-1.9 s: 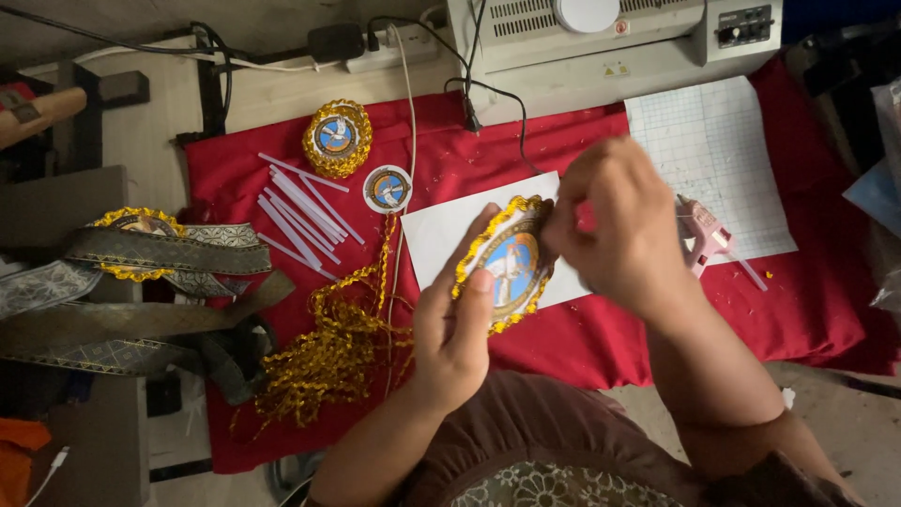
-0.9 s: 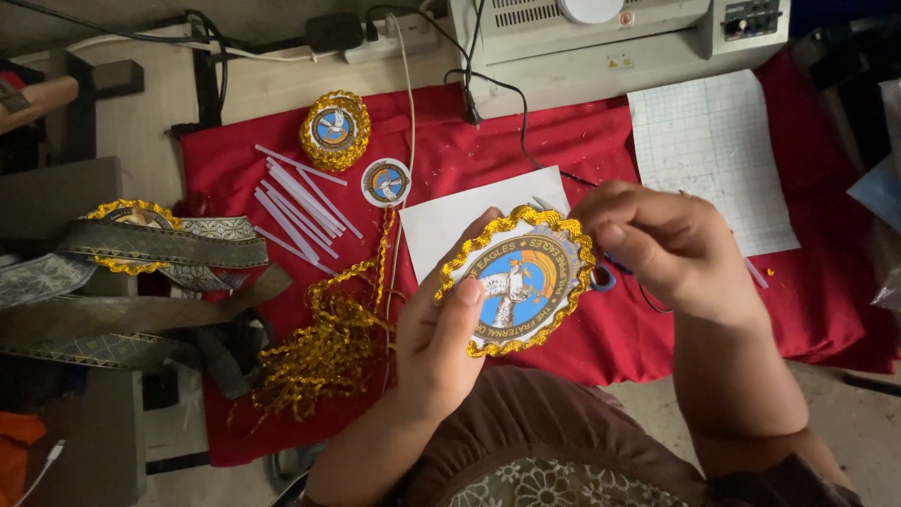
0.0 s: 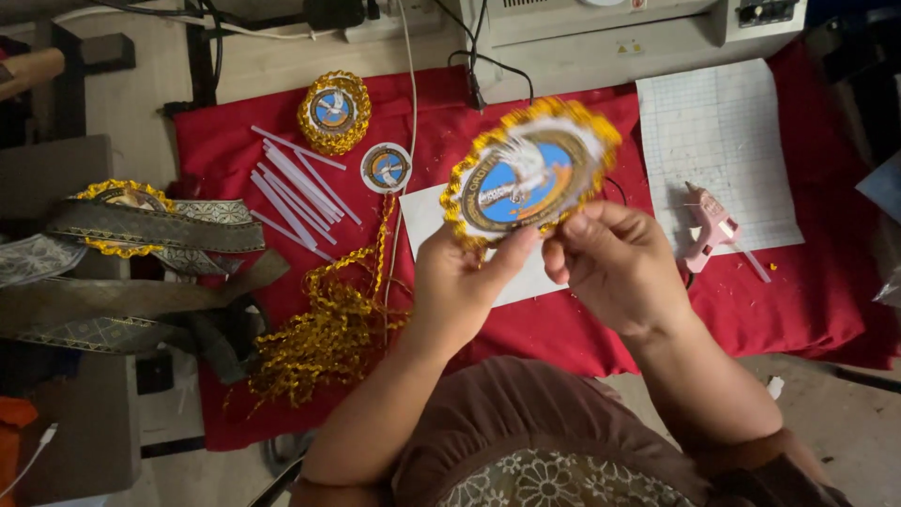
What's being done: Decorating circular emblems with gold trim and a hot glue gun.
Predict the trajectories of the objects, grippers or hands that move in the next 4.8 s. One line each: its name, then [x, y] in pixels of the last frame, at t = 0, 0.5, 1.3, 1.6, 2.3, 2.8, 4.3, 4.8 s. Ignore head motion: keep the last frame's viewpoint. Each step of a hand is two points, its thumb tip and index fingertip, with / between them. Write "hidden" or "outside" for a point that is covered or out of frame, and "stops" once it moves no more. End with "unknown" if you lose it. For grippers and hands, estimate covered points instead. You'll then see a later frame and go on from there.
round eagle emblem with gold trim: [531, 175] [541, 187] [557, 162] [510, 144] [515, 157] [529, 171] [558, 227] [546, 277]
left hand: [531, 241]/[536, 221] [537, 241]/[536, 217] [536, 228]/[522, 224] [503, 200]/[499, 184] [509, 223]/[515, 210] [520, 241]/[524, 230] [538, 256]/[533, 239] [511, 249]/[497, 220]
right hand: [581, 221]/[562, 227] [572, 230]/[579, 222] [546, 227]/[565, 216] [656, 131]/[651, 143] [640, 178]/[624, 176] [636, 170]/[624, 173] [622, 177]/[629, 169] [622, 230]/[633, 220]

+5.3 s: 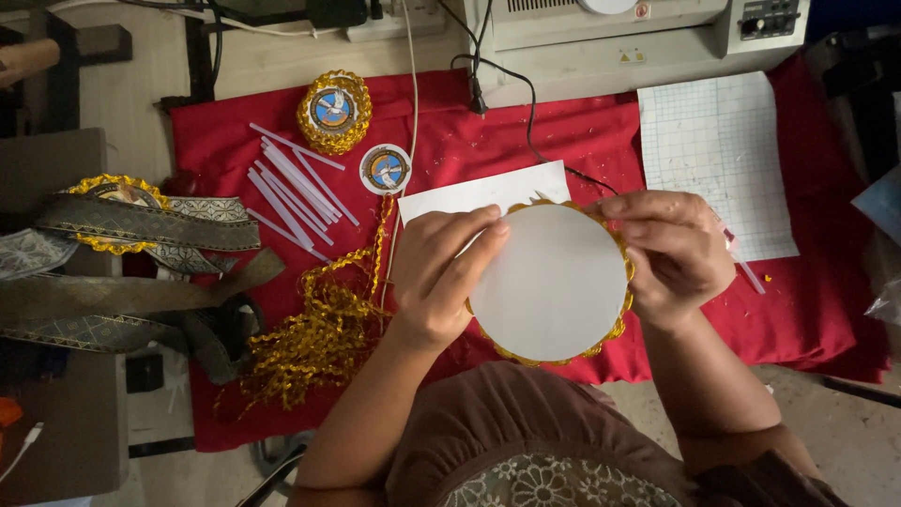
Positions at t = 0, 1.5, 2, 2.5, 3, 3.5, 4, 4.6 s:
round eagle emblem with gold trim: [548, 282] [518, 213] [495, 196] [464, 184] [475, 214] [486, 234] [493, 238] [473, 196]
left hand: [514, 251]/[500, 222] [525, 263]/[533, 252] [506, 251]/[516, 247] [467, 217]/[473, 213] [446, 223]/[450, 198] [450, 219]/[453, 196] [450, 228]/[458, 204] [469, 228]/[463, 225]
right hand: [615, 234]/[631, 226] [584, 188]/[582, 179] [648, 160]/[641, 169] [581, 185]/[569, 189] [558, 232]/[551, 228] [548, 223]/[538, 225] [547, 221]/[541, 224] [558, 225]/[547, 223]

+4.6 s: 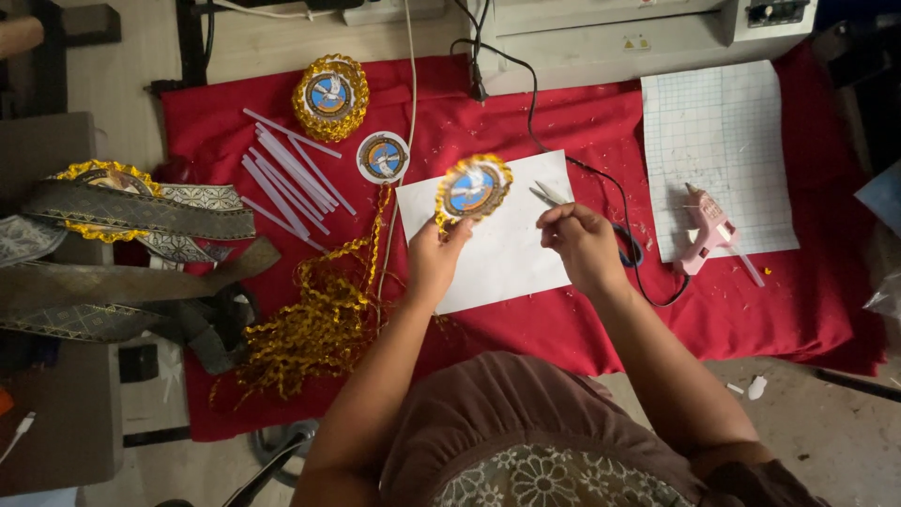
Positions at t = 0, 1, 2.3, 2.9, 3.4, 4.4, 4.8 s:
round eagle emblem with gold trim: [473, 190] [527, 198] [544, 174] [504, 217] [497, 231] stops
left hand: [468, 223]/[462, 220] [504, 231]/[464, 199] [400, 213]/[398, 206] [489, 197]/[486, 154] [475, 211]/[468, 170] [467, 220]/[462, 172] [461, 222]/[460, 174]
right hand: [559, 222]/[549, 220] [531, 222]/[528, 219] [553, 203]/[546, 198] [520, 218]/[510, 210] [546, 207]/[530, 199] [527, 220]/[513, 198] [551, 227]/[551, 219]

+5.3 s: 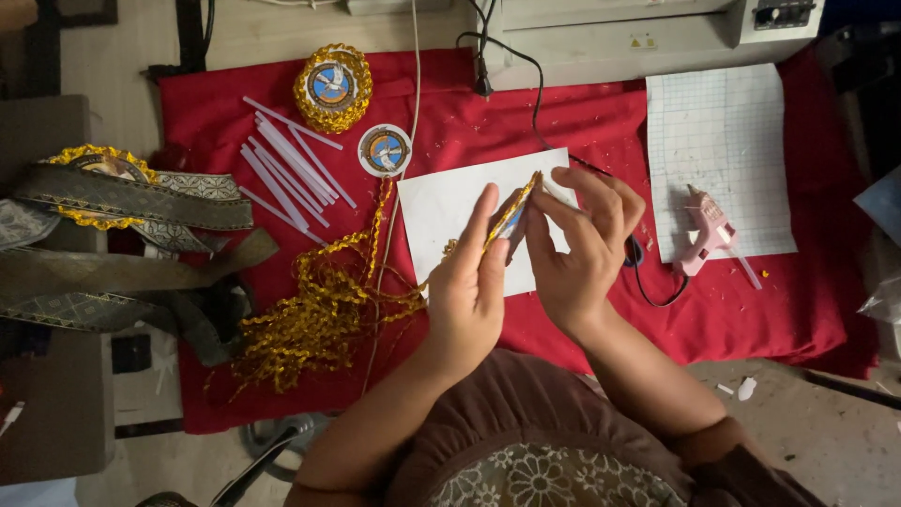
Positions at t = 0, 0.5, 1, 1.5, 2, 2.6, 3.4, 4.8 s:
round eagle emblem with gold trim: [512, 214] [502, 211] [468, 196] [436, 176] [456, 186] [441, 171] [410, 150] [436, 144]
blue-handled scissors: [613, 231] [613, 231] [613, 231] [613, 231] [613, 231] [613, 231] [587, 225] [534, 235]
bundle of gold trim: [310, 324] [310, 324] [310, 324] [310, 324] [323, 321] [327, 314] [319, 317] [316, 327]
left hand: [502, 244]/[490, 190] [476, 217]/[464, 168] [435, 198]/[427, 158] [393, 179]/[403, 154] [445, 207]/[456, 179] [474, 211]/[470, 193] [432, 192]/[433, 166] [461, 202]/[449, 156]
right hand: [534, 208]/[534, 197] [516, 251]/[526, 251] [695, 240]/[676, 255] [606, 228]/[630, 182] [523, 208]/[515, 195] [493, 220]/[490, 193] [593, 247]/[604, 246] [503, 304]/[535, 240]

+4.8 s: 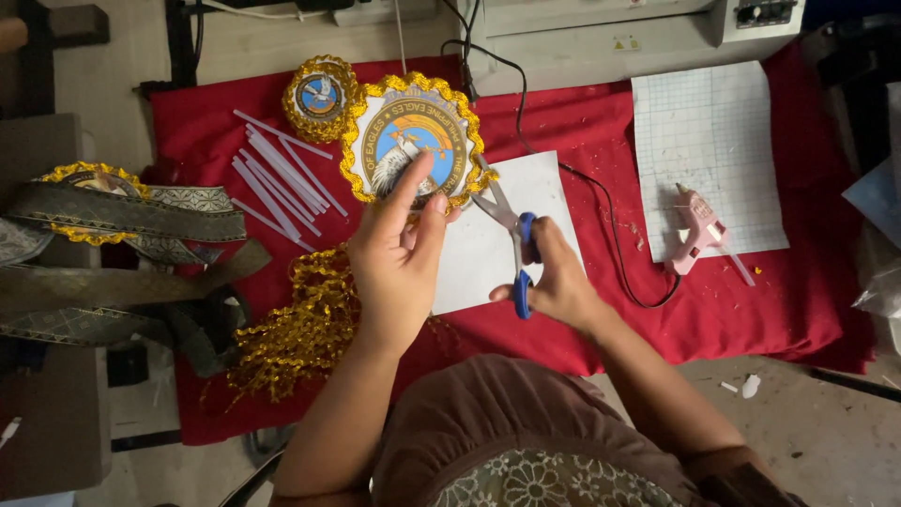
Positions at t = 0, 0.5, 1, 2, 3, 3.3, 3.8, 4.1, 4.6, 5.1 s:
round eagle emblem with gold trim: [414, 145] [415, 147] [415, 144] [417, 146] [474, 201] [459, 199] [466, 200] stops
blue-handled scissors: [511, 230] [517, 207] [514, 199] [528, 197] [591, 141] [608, 142] [538, 245] [540, 237] stops
left hand: [441, 202]/[427, 156] [439, 203]/[430, 156] [434, 197]/[427, 153] [433, 196]/[429, 155] [443, 214]/[395, 161] [429, 211]/[422, 193] [432, 220]/[425, 204] [439, 224]/[432, 204] stops
right hand: [491, 303]/[521, 239] [511, 269]/[556, 209] [515, 271]/[561, 205] [542, 262]/[577, 200] [535, 210]/[550, 192] [560, 213]/[560, 189] [574, 352]/[510, 278] [568, 338]/[517, 272] [563, 328]/[538, 279] [570, 324]/[542, 280]

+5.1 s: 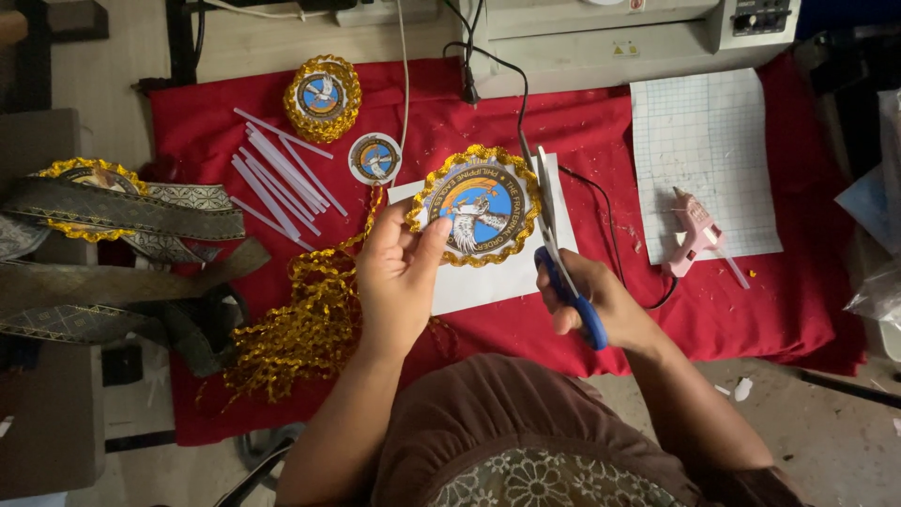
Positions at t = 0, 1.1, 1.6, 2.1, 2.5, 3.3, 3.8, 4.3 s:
round eagle emblem with gold trim: [474, 206] [469, 206] [469, 205] [472, 205] [469, 202] [484, 249] [497, 246] [481, 229]
blue-handled scissors: [550, 246] [561, 241] [562, 239] [559, 244] [553, 244] [619, 162] [626, 158] [546, 254]
left hand: [441, 224]/[437, 206] [437, 225]/[432, 206] [438, 225]/[431, 206] [440, 223]/[435, 203] [439, 222]/[434, 201] [465, 262]/[467, 259] [463, 257]/[465, 226] [444, 239]/[449, 211]
right hand: [571, 331]/[542, 286] [551, 333]/[571, 274] [550, 322]/[572, 275] [554, 338]/[556, 277] [556, 331]/[555, 286] [556, 243]/[563, 214] [562, 236]/[571, 209] [580, 341]/[527, 281]

